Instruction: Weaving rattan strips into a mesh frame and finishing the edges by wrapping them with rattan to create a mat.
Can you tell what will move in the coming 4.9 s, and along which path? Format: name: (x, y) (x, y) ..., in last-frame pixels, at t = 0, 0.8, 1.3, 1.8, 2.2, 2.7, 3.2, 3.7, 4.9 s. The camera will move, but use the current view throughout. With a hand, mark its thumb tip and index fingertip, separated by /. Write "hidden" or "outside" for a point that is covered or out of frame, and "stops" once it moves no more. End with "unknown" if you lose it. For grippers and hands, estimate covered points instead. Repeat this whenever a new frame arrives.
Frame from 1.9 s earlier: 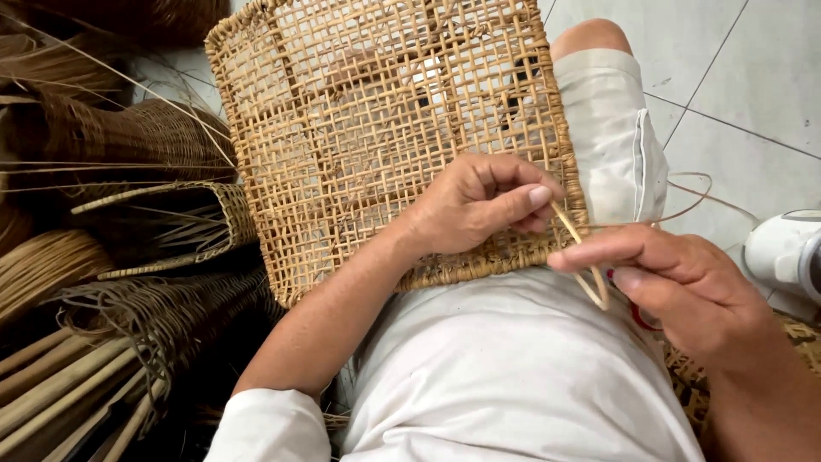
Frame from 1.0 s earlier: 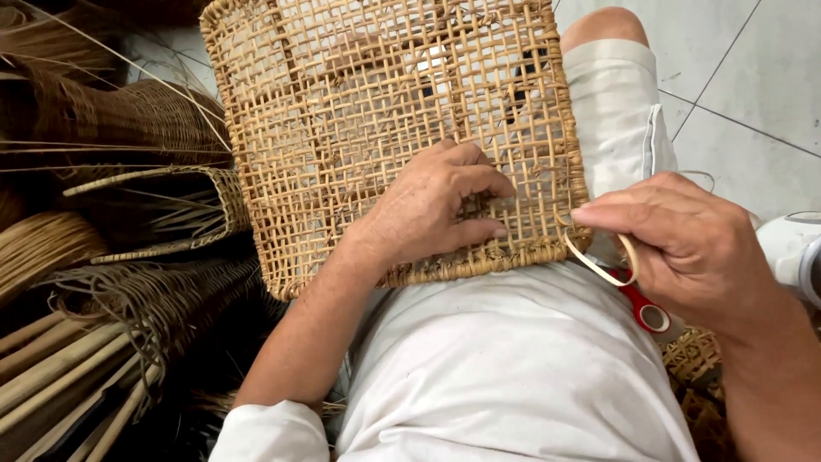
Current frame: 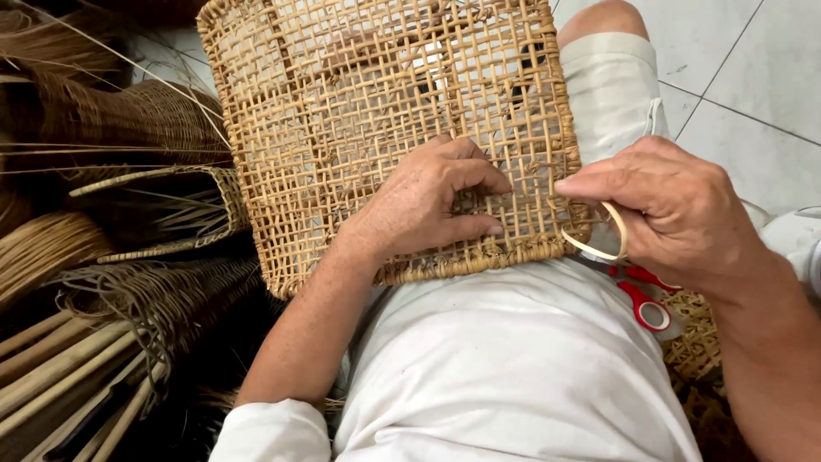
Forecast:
woven rattan mesh frame: (390, 124) (396, 123) (402, 123) (408, 123) (407, 123) (413, 123) (408, 122) (411, 116) (430, 113)
thin rattan strip: (620, 226) (634, 221) (641, 227) (683, 232) (664, 229) (675, 152) (594, 126) (525, 178) (511, 148)
left hand: (500, 232)/(506, 192) (503, 233)/(506, 193) (503, 229)/(509, 193) (501, 226)/(512, 201) (501, 230)/(508, 202) (506, 238)/(513, 212) (545, 243)/(520, 199) (567, 197)/(555, 191) (556, 180)/(554, 170)
right hand: (617, 188)/(563, 188) (617, 190)/(577, 186) (603, 209)/(589, 194) (657, 229)/(641, 195) (633, 220)/(602, 209) (642, 121)/(626, 109) (578, 86)/(557, 67) (598, 202)/(603, 165) (641, 242)/(614, 221)

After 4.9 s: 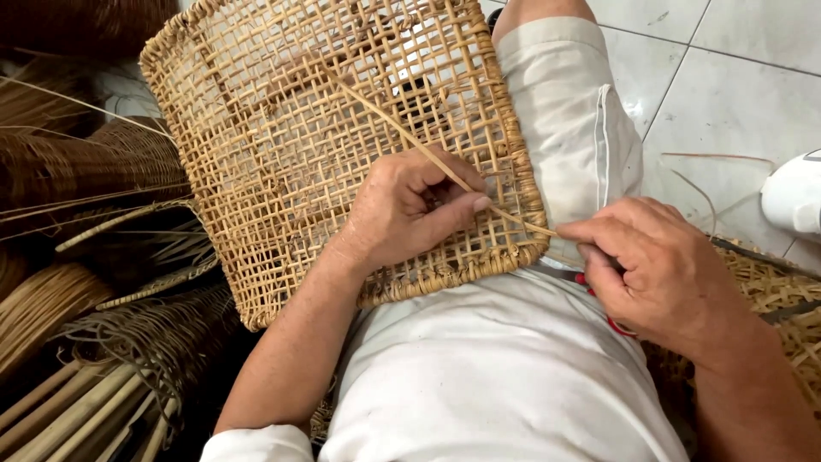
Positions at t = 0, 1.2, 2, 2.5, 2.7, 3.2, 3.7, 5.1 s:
woven rattan mesh frame: (343, 146) (338, 148) (327, 154) (332, 152) stops
thin rattan strip: (443, 167) (434, 157) (440, 152) (454, 152) (458, 152) (471, 155) (542, 198) (562, 211)
left hand: (484, 199)/(482, 188) (429, 144)/(432, 128) (402, 131)/(404, 122) (425, 145)/(428, 132) (417, 139)/(421, 129) (423, 145)/(426, 129) (460, 180)/(460, 153) (487, 232)/(495, 219)
right hand: (595, 250)/(563, 231) (566, 240)/(550, 224) (478, 195)/(477, 191) (474, 165)/(468, 159) (482, 171)/(479, 164) (489, 166)/(501, 177) (551, 195)/(553, 196) (575, 215)/(571, 220)

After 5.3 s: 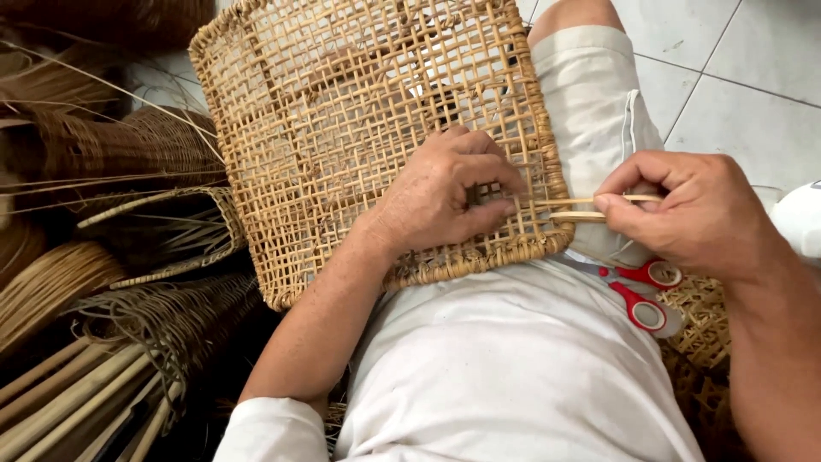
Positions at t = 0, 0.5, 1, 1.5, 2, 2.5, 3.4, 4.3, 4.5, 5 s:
thin rattan strip: (590, 200) (603, 190) (610, 206) (602, 218) (597, 212) (560, 224) (592, 200) (583, 203) (584, 201) (565, 210)
left hand: (511, 207)/(524, 191) (524, 182)/(545, 165) (520, 208)/(536, 186) (520, 209)/(535, 192) (523, 204)/(540, 160) (510, 211)/(520, 169) (506, 215)/(516, 196) (523, 217)/(522, 210) (527, 206)/(521, 201) (480, 160)/(479, 166)
right hand: (605, 206)/(604, 212) (623, 193)/(624, 191) (585, 201)/(589, 204) (574, 216)/(581, 210) (583, 209)/(592, 209) (588, 207)/(619, 248) (589, 206)/(591, 212) (579, 209)/(580, 217) (569, 210)/(573, 211) (541, 220)/(546, 170)

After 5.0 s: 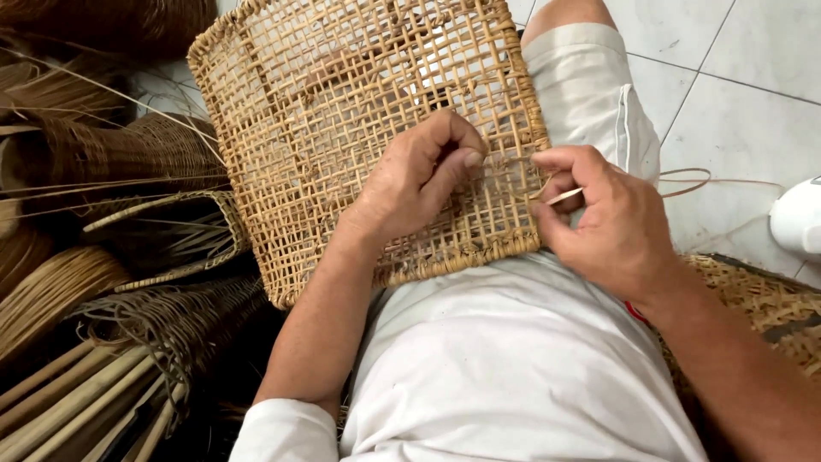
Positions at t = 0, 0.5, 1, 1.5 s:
thin rattan strip: (559, 198) (478, 168) (360, 140) (445, 290)
left hand: (472, 150)/(471, 156) (410, 105)/(410, 110) (179, 72)/(194, 46) (506, 230)/(494, 205)
right hand: (537, 209)/(540, 158) (553, 211)/(527, 138) (550, 204)/(536, 191) (582, 214)/(565, 197)

